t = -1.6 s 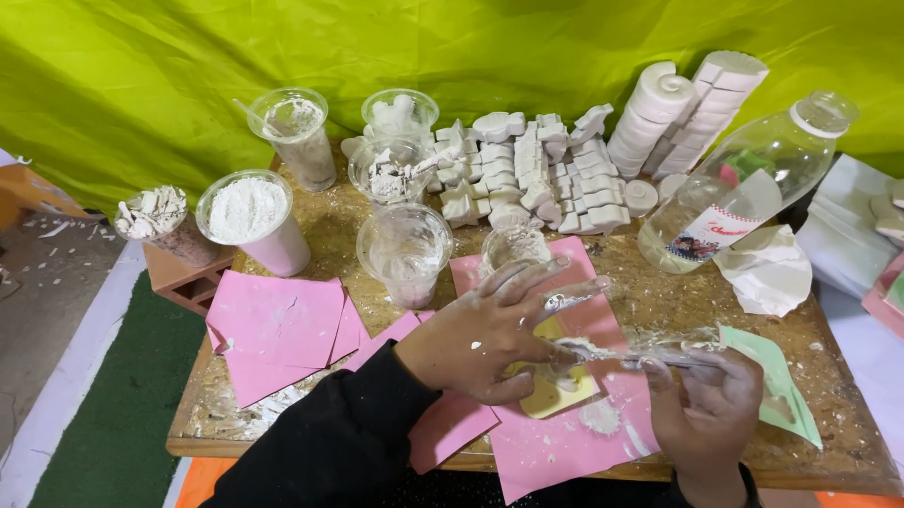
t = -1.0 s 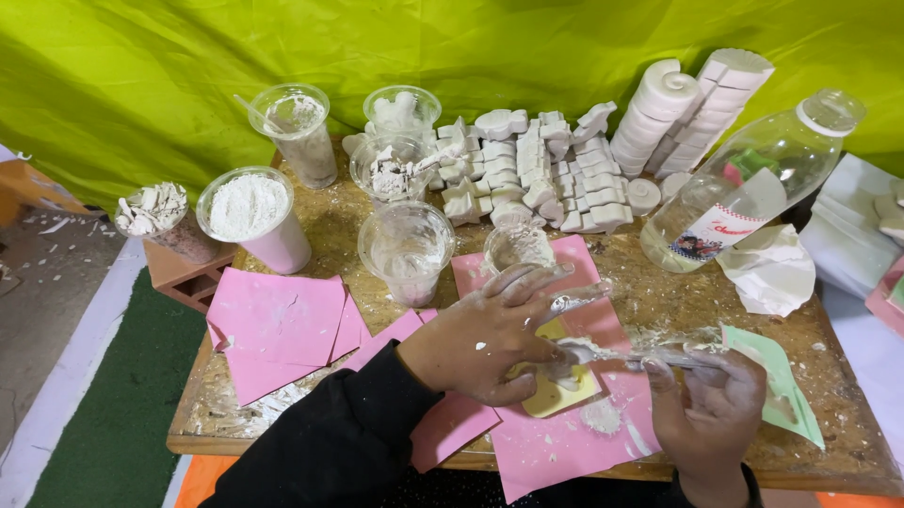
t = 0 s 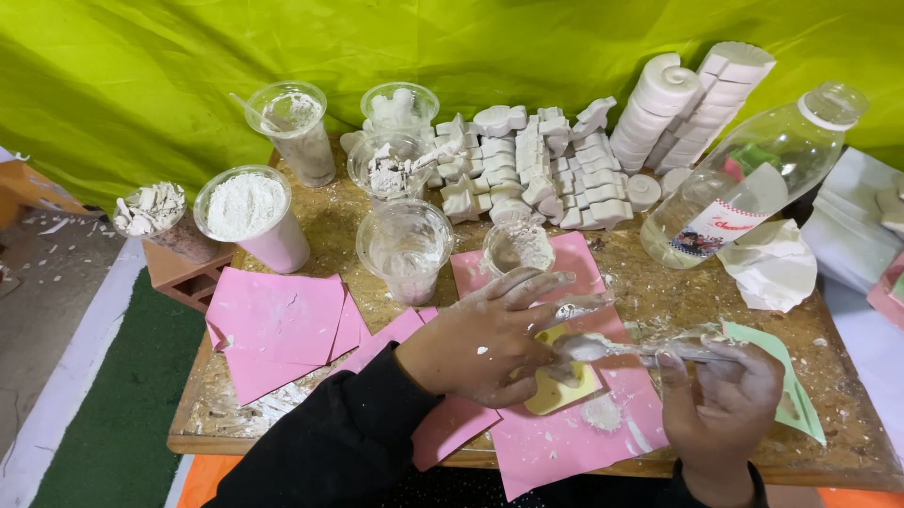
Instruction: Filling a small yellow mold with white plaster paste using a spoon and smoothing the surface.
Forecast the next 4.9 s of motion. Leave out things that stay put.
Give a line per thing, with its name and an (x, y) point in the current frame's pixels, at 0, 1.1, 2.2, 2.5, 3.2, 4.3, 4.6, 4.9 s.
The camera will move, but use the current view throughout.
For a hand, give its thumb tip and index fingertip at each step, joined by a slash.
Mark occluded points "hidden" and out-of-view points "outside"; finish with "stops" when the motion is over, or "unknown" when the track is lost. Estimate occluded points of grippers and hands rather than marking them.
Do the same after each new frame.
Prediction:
clear plastic spoon: (643, 351) (704, 310) (547, 262) stops
left hand: (529, 378)/(554, 365) (533, 369)/(535, 356) (534, 386)/(537, 360) (543, 398)/(535, 387) (550, 389)/(546, 376) (560, 429)/(554, 362) (549, 421)/(541, 368) (541, 407)/(527, 375)
right hand: (665, 365)/(723, 349) (757, 326)/(818, 341) (623, 343)/(639, 320) (609, 364)/(612, 333) (599, 371)/(601, 340) (604, 381)/(604, 348) (605, 381)/(610, 347) (605, 380)/(612, 344)

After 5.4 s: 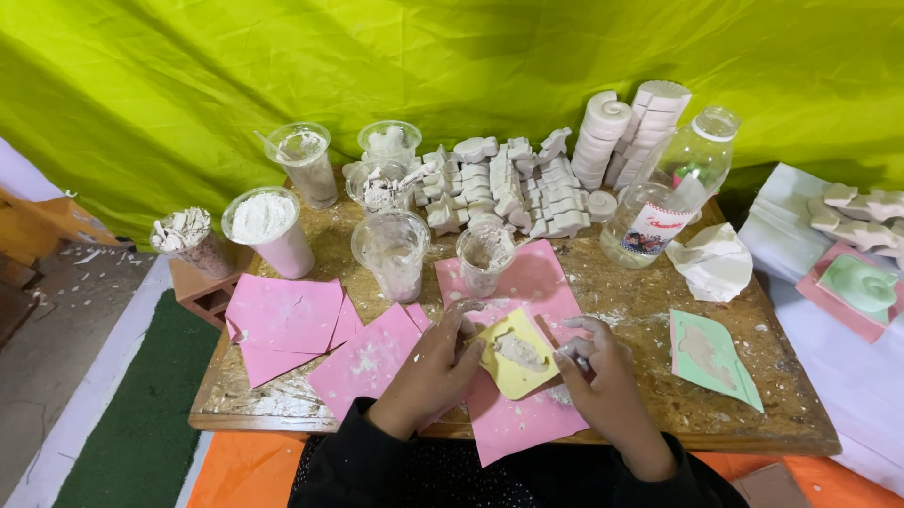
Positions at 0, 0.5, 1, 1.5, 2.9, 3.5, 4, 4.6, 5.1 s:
left hand: (483, 339)/(470, 347) (479, 342)/(467, 354) (478, 344)/(471, 352) (476, 341)/(465, 351) (469, 340)/(461, 350) (471, 342)/(459, 349) (471, 348)/(480, 335) (469, 351)/(493, 344) (471, 347)/(460, 353)
right hand: (561, 353)/(561, 351) (559, 349)/(569, 337) (560, 349)/(566, 347) (562, 353)/(569, 334) (554, 353)/(569, 333) (557, 349)/(573, 333) (555, 352)/(570, 333) stops

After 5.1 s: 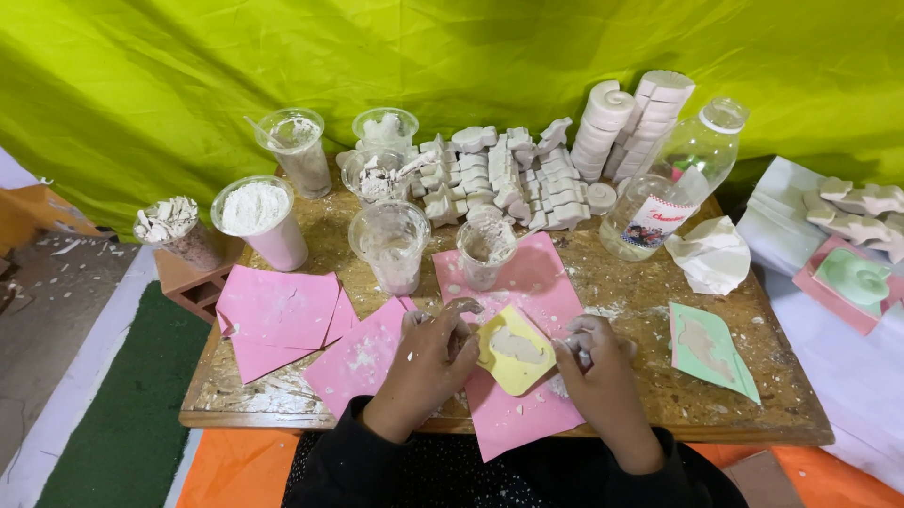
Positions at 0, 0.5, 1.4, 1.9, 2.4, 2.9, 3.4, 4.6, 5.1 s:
white tissue: (710, 255) (710, 255) (710, 255) (710, 255) (710, 255) (710, 255) (707, 260) (575, 317) (580, 321)
left hand: (473, 341)/(463, 348) (477, 340)/(469, 340) (476, 342)/(470, 337) (474, 343)/(468, 336) (475, 340)/(463, 347) (479, 335)/(478, 322) (431, 318)/(476, 299) (550, 327)/(552, 315) (549, 327)/(553, 317)
right hand: (558, 344)/(569, 331) (562, 343)/(577, 329) (522, 394)/(520, 362) (555, 395)/(544, 352) (559, 355)/(556, 321) (651, 321)/(655, 312) (718, 276)/(734, 254) (570, 336)/(577, 312) (574, 348)/(601, 348)

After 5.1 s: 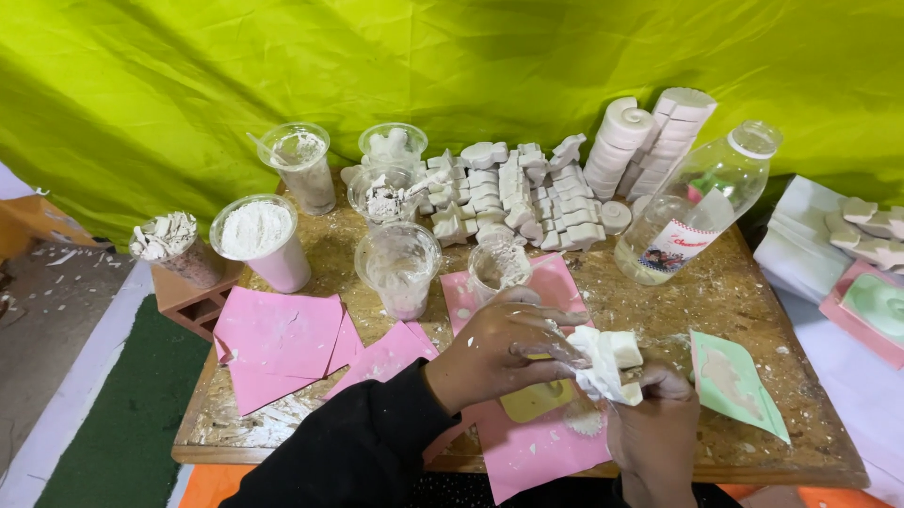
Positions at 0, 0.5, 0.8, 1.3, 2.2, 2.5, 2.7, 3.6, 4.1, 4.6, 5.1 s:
small yellow mold: (534, 392) (534, 392) (534, 392) (534, 392) (534, 392) (534, 392) (534, 392) (536, 371) (548, 372) stops
white tissue: (606, 364) (604, 367) (627, 377) (625, 370) (641, 307) (629, 295) stops
left hand: (576, 375)/(580, 363) (574, 405)/(585, 363) (564, 416)/(610, 364) (560, 383)/(598, 344) (566, 371)/(546, 365) (551, 333)/(541, 360) (507, 342)/(494, 350) (501, 355)/(469, 367) (512, 360)/(483, 365) stops
right hand: (596, 387)/(625, 389) (592, 389)/(607, 346) (607, 393)/(634, 364) (625, 375)/(636, 355) (640, 345)/(647, 309) (626, 351)/(624, 314) (600, 360)/(593, 331) (577, 364)/(575, 359) (589, 360)/(586, 358) (597, 359)/(596, 359) (590, 359)/(590, 361)

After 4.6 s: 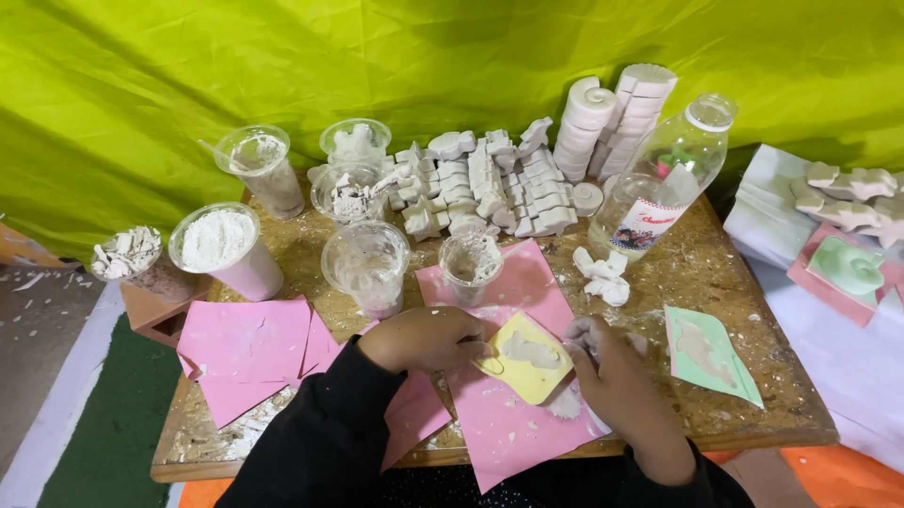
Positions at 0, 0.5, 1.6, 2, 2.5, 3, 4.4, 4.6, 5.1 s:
left hand: (492, 348)/(461, 357) (485, 345)/(457, 353) (482, 344)/(454, 353) (481, 342)/(456, 353) (485, 343)/(453, 350) (488, 344)/(462, 354) (479, 347)/(469, 353) stops
right hand: (572, 342)/(572, 342) (565, 342)/(566, 343) (571, 347)/(549, 347) (592, 356)/(557, 351) (607, 366)/(562, 367) (574, 346)/(567, 323) stops

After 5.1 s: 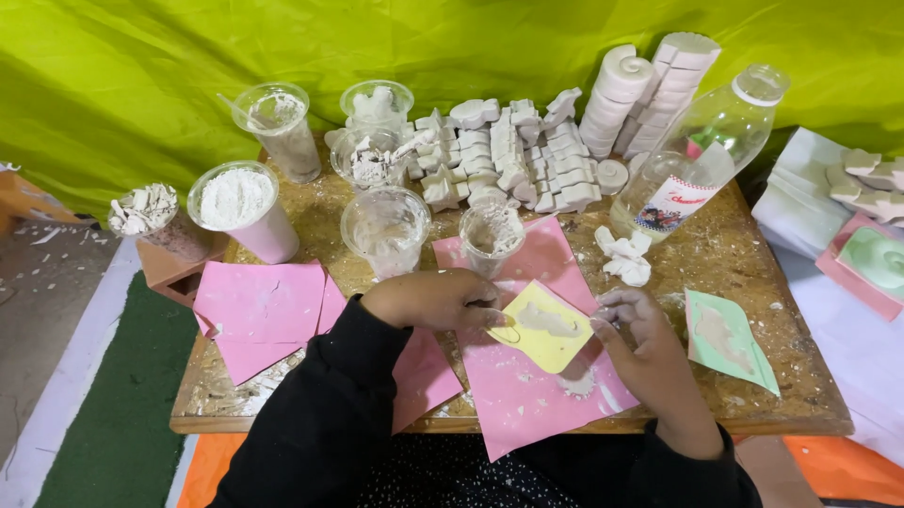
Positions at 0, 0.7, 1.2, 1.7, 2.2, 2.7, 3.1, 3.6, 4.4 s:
small plaster-speckled pink paper: hidden hidden hidden hidden (389, 356) (370, 343) (381, 343) (531, 363) (723, 317)
left hand: (495, 319)/(481, 325) (504, 319)/(472, 322) (503, 311)/(473, 319) (483, 306)/(477, 312) (406, 341)/(410, 343) (343, 392)/(348, 376) (328, 358)/(328, 359) (447, 379)/(435, 364) (478, 375)/(474, 331)
right hand: (596, 327)/(598, 305) (587, 319)/(592, 312) (588, 324)/(583, 308) (592, 318)/(575, 313) (605, 315)/(600, 310) (600, 332)/(594, 314) (563, 377)/(561, 346) (586, 384)/(568, 346) (719, 368)/(697, 382)

